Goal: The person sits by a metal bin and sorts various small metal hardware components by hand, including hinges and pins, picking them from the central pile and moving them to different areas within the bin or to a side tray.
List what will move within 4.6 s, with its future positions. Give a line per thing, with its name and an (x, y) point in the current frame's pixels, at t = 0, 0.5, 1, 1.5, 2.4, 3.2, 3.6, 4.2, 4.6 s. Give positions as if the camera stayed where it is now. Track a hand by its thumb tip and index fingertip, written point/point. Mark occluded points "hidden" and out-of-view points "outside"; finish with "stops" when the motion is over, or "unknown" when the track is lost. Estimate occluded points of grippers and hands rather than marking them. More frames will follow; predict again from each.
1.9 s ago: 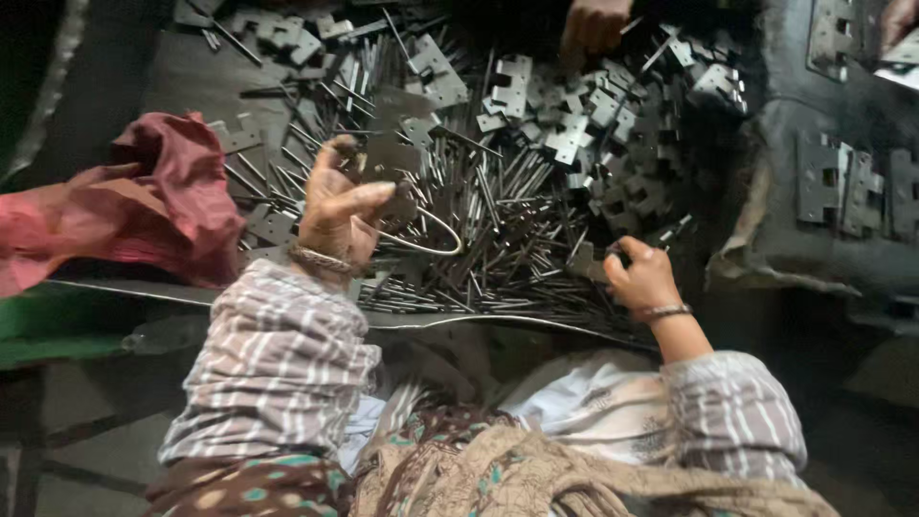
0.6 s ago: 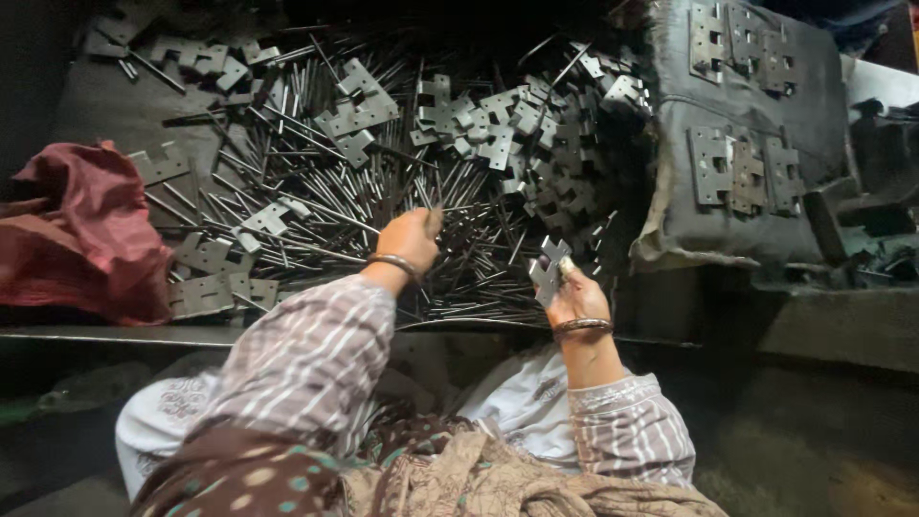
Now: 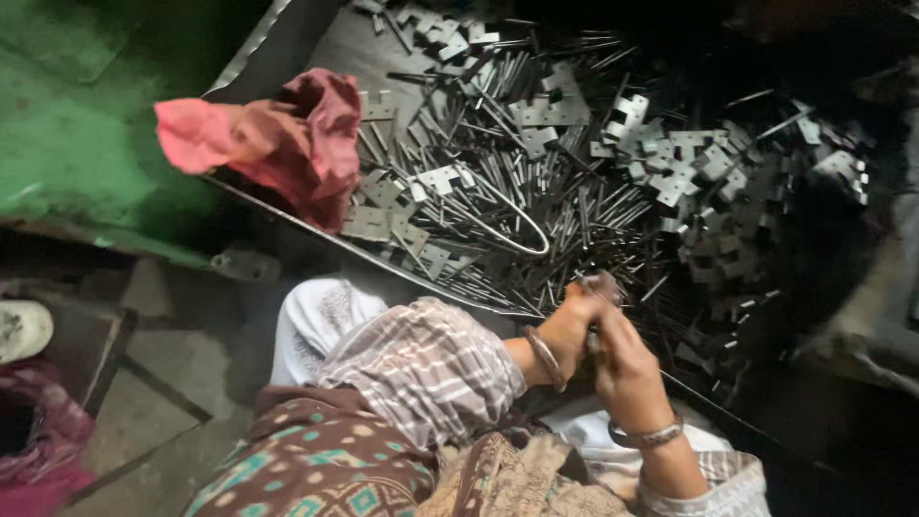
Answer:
steel hinge leaf: (596, 304) (654, 327) (800, 333) outside outside outside outside hidden hidden
steel hinge leaf: (600, 313) (664, 328) (815, 338) outside outside outside outside hidden hidden
steel hinge leaf: hidden hidden hidden (504, 289) (525, 190) (539, 204) (543, 195) (585, 309) (737, 301)
steel hinge leaf: hidden hidden hidden hidden hidden (666, 324) (660, 320) (591, 313) (745, 303)
left hand: (611, 286)/(615, 288) (399, 213)/(376, 202) (412, 224)/(399, 217) (498, 287)/(501, 272) (551, 209)/(553, 177) (564, 245)/(560, 243) (571, 239)/(581, 235) (565, 264)/(603, 282) (439, 244)/(430, 217)
right hand: (596, 343)/(600, 301) (667, 351)/(662, 310) (794, 361)/(791, 319) outside (711, 285)/(724, 287) (664, 319)/(666, 306) (703, 339)/(714, 321) (589, 343)/(600, 286) (755, 319)/(777, 276)

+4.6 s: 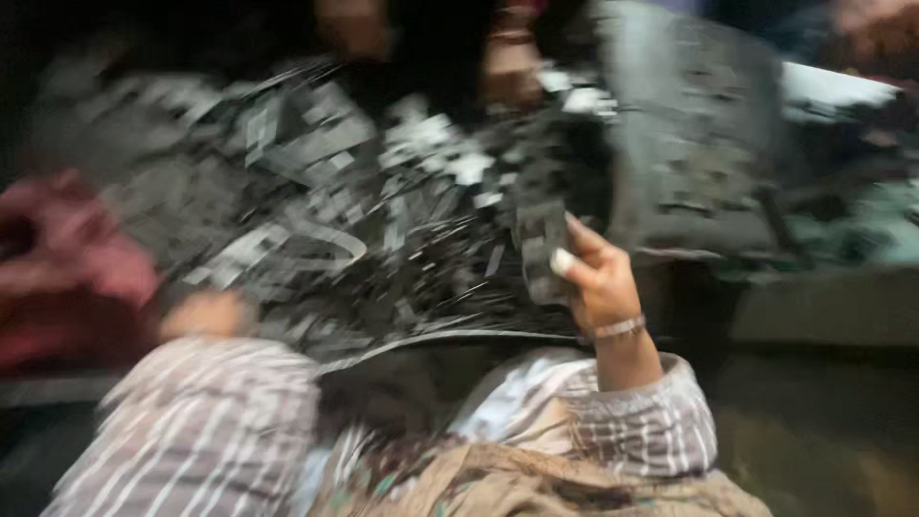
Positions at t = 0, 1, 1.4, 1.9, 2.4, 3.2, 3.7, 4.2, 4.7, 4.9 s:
steel hinge leaf: (543, 251) (732, 163) hidden hidden hidden hidden hidden hidden hidden hidden
steel hinge leaf: (549, 251) (738, 163) hidden hidden hidden hidden hidden hidden hidden hidden
steel hinge leaf: hidden (339, 259) (318, 212) (376, 303) (377, 271) (405, 317) (388, 325) (503, 285) (645, 234) (770, 150)
steel hinge leaf: hidden hidden hidden (492, 247) (498, 269) (510, 302) (393, 323) (510, 283) (651, 233) (772, 151)
left hand: (280, 312)/(258, 289) (302, 231)/(328, 219) (357, 209)/(361, 198) (369, 300)/(372, 301) (360, 290)/(374, 269) (446, 305)/(454, 300) (395, 299)/(436, 300) (321, 324)/(284, 316) (250, 344)/(238, 333) (236, 322)/(235, 323)
right hand: (561, 261)/(563, 217) (523, 246)/(520, 217) (522, 224)/(530, 217) (530, 266)/(524, 264) (530, 265)/(529, 254) (526, 296)/(527, 257) (435, 366)/(403, 331) (518, 301)/(509, 264) (639, 255)/(650, 221) (736, 190)/(758, 148)

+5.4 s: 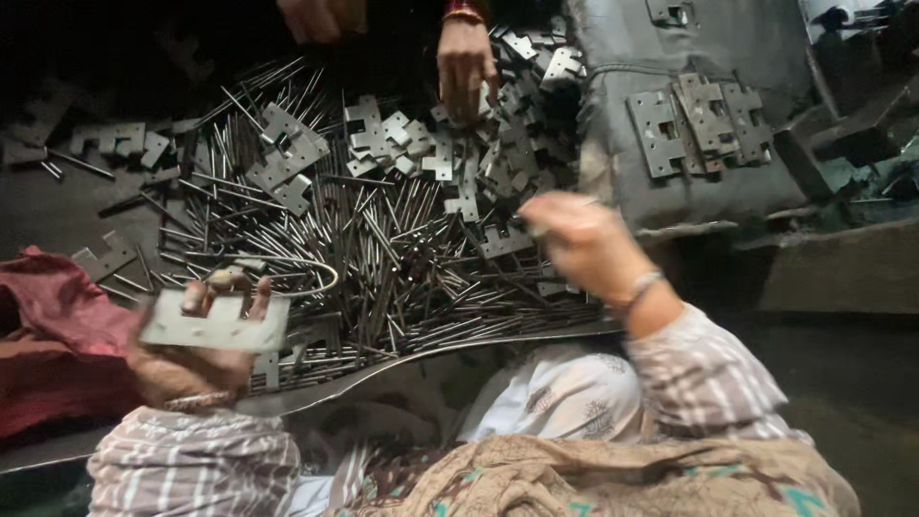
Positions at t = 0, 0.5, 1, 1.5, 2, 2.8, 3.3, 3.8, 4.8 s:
steel hinge leaf: (215, 322) (413, 289) (349, 287) (335, 275) (414, 289) (390, 296) hidden hidden (502, 270)
steel hinge leaf: hidden hidden (563, 269) (517, 276) (465, 260) (455, 238) hidden hidden (511, 269)
steel hinge pin: hidden hidden (396, 263) (335, 235) (427, 279) hidden hidden hidden hidden
left hand: (201, 296)/(223, 268) (421, 300)/(410, 281) (374, 283)/(370, 269) (335, 263)/(339, 255) (420, 290)/(430, 279) (340, 309)/(346, 286) (306, 287)/(313, 269) (335, 304)/(334, 294) (371, 332)/(363, 310)
right hand: (557, 232)/(536, 214) (525, 247)/(517, 234) (590, 254)/(569, 253) (514, 283)/(505, 254) (449, 287)/(461, 246) (439, 272)/(439, 243) unknown

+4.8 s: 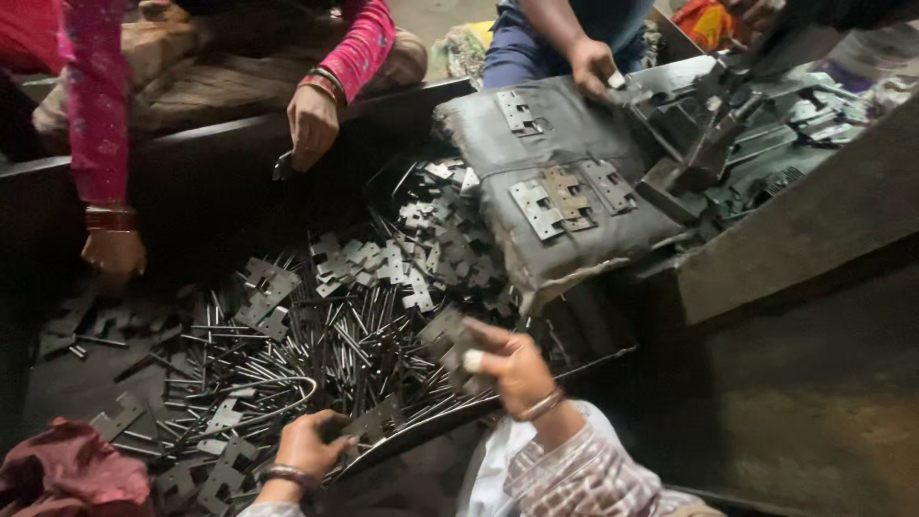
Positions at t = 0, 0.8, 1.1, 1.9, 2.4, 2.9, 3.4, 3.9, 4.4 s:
steel hinge leaf: (454, 349) (576, 204) (585, 190) hidden hidden hidden hidden hidden hidden
steel hinge leaf: (461, 346) (580, 202) (589, 187) hidden hidden hidden hidden hidden hidden
steel hinge leaf: (368, 427) (220, 419) (339, 437) (326, 410) (258, 376) (352, 391) (410, 352) (472, 287) (538, 157)
steel hinge leaf: hidden hidden hidden (422, 313) (396, 345) (359, 390) (416, 348) (478, 284) (541, 157)
left hand: (351, 440)/(341, 420) (248, 427)/(249, 391) (323, 457)/(324, 439) (321, 437)/(315, 429) (269, 358)/(276, 346) (326, 379)/(356, 364) (277, 422)/(242, 422) (350, 429)/(354, 401) (359, 413)/(361, 403)
right hand: (469, 357)/(460, 321) (562, 225)/(556, 206) (447, 326)/(430, 303) (426, 293)/(424, 286) (395, 289)/(388, 275) (383, 413)/(353, 376) (434, 360)/(420, 335) (489, 300)/(480, 271) (534, 188)/(533, 144)

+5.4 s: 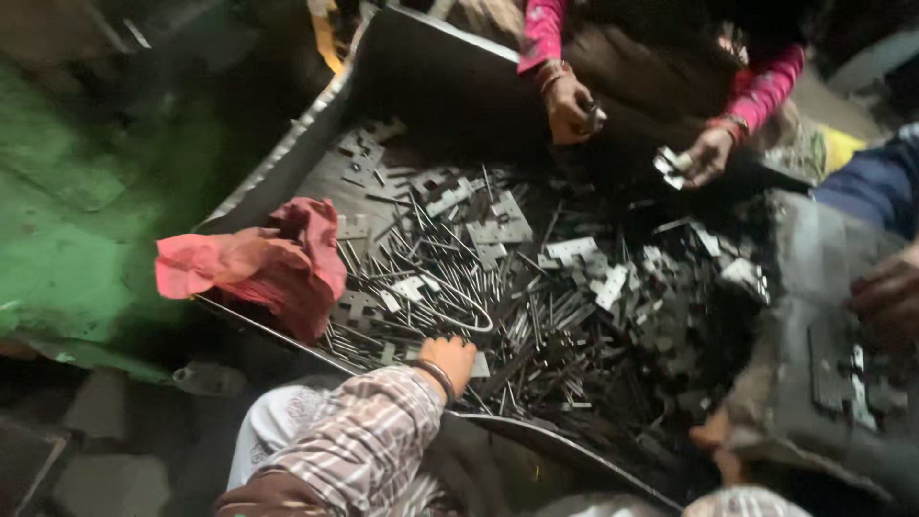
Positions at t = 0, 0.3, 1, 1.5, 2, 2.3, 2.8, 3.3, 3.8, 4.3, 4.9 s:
steel hinge leaf: (474, 365) (488, 378) (417, 324) (424, 336) (515, 412) (504, 418) (464, 386) (478, 403) (491, 410) (500, 422) (623, 396)
steel hinge leaf: hidden hidden (602, 330) (592, 332) (568, 397) (512, 432) (473, 394) (485, 408) (518, 402) (505, 425) (630, 398)
steel hinge leaf: hidden hidden hidden hidden hidden (403, 358) (403, 358) (403, 358) (403, 358) (403, 358) (422, 369)
left hand: (464, 369)/(467, 356) (473, 373)/(476, 366) (411, 297)/(430, 284) (437, 308)/(449, 304) (516, 378)/(542, 379) (491, 382)/(521, 394) (424, 345)/(479, 354) (450, 360)/(495, 365) (485, 378)/(514, 372) (476, 375)/(509, 369) (391, 395)/(360, 358)
right hand: (639, 389)/(668, 359) (646, 374)/(659, 343) (602, 351)/(605, 324) (603, 326)/(602, 316) (579, 432)/(557, 421) (519, 483)/(515, 422) (503, 435)/(487, 398) (498, 443)/(497, 404) (510, 416)/(520, 390) (503, 460)/(507, 410) (648, 415)/(639, 376)

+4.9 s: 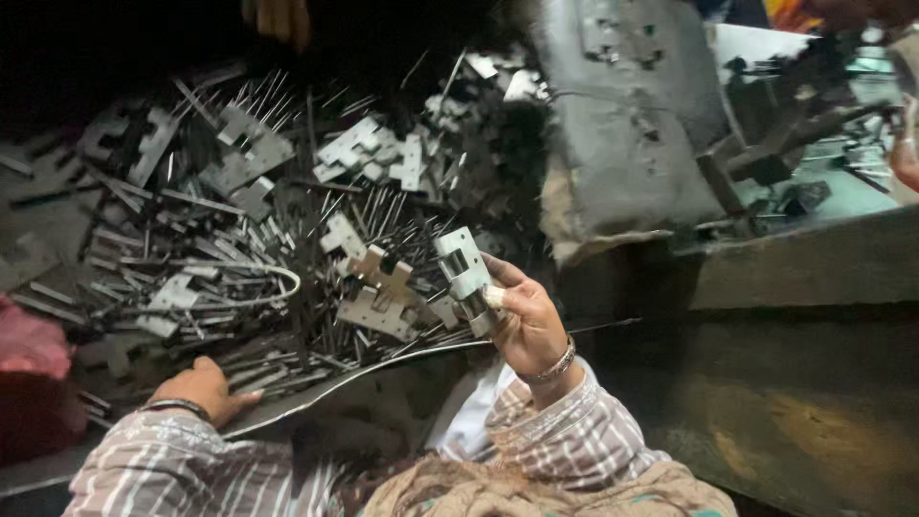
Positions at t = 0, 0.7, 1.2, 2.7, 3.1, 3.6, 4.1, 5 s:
steel hinge leaf: (465, 281) (651, 128) hidden hidden hidden hidden hidden hidden
steel hinge leaf: (472, 280) (655, 127) hidden hidden hidden hidden hidden hidden
steel hinge leaf: (251, 367) (291, 354) (275, 334) outside (85, 458) (476, 174) (615, 135) (539, 198)
steel hinge leaf: hidden hidden hidden (230, 376) (74, 410) (480, 172) (619, 133) (543, 199)
left hand: (258, 394)/(200, 378) (303, 376)/(262, 345) (268, 336)/(243, 332) outside/(9, 365) (123, 353)/(197, 311) (352, 340)/(318, 290) (309, 324)/(308, 307) (151, 272)/(185, 234)
right hand: (491, 290)/(474, 253) (669, 165)/(669, 137) (409, 296)/(376, 259) (336, 318)/(303, 321) (292, 318)/(266, 291) (533, 191)/(523, 164) (631, 145)/(644, 117) (377, 261)/(375, 253)

